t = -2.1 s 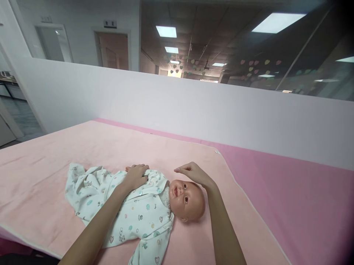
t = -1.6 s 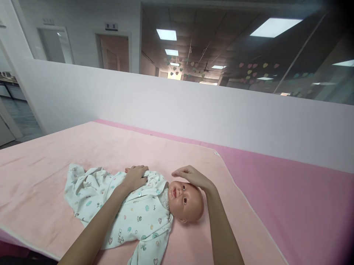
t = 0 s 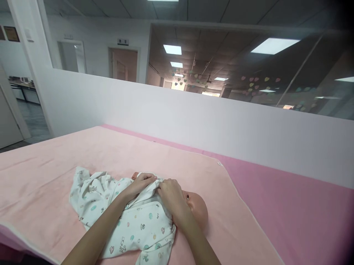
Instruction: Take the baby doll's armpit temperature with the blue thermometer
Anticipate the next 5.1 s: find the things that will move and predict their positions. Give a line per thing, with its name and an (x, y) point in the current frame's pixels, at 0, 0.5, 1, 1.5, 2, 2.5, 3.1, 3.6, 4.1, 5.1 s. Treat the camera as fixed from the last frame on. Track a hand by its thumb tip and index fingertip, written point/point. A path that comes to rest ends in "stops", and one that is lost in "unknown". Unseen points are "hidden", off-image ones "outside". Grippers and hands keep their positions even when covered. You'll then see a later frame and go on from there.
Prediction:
clear thermometer with blue end: hidden hidden (173, 181) (260, 181) (196, 201) (172, 186) (190, 260) (192, 260) (194, 263) (194, 263)
left hand: (158, 177)/(154, 185) (156, 181)/(159, 182) (160, 190)/(162, 191) (159, 190)/(161, 192) (160, 191)/(161, 193) (160, 191)/(160, 193) (158, 192)/(161, 192) (158, 193)/(160, 192) (158, 195)/(161, 196) (157, 203)/(161, 202)
right hand: (159, 187)/(160, 192) (174, 180)/(175, 190) (192, 171)/(193, 180) (217, 162)/(224, 179) (196, 169)/(207, 183) (188, 167)/(195, 182) (211, 251)/outside outside (159, 208)/(157, 198) (160, 204)/(156, 197)

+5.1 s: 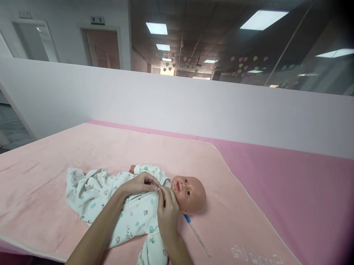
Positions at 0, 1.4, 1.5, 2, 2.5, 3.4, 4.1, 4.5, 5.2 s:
left hand: (158, 191)/(162, 189) (157, 184)/(157, 184) (153, 183)/(153, 185) (143, 191)/(146, 189) (143, 196)/(147, 191) (141, 196)/(145, 196) (139, 196)/(142, 193) (138, 196)/(142, 192) (138, 195)/(144, 193)
right hand: (161, 191)/(157, 186) (160, 193)/(156, 188) (159, 193)/(155, 186) (145, 198)/(144, 193) (149, 192)/(145, 194) stops

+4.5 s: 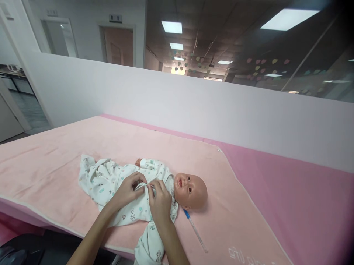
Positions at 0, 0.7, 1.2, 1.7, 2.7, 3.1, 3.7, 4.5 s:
left hand: (142, 187)/(146, 184) (143, 186)/(149, 185) (146, 184)/(147, 186) (146, 181)/(147, 180) (127, 187)/(133, 185) (128, 184)/(131, 188) (130, 183)/(134, 186) (128, 188)/(132, 185)
right hand: (151, 184)/(148, 186) (151, 184)/(148, 186) (150, 185)/(149, 184) (148, 188)/(148, 181) (133, 190)/(131, 189) (131, 193)/(130, 189) (133, 188)/(132, 186) (138, 186)/(132, 185)

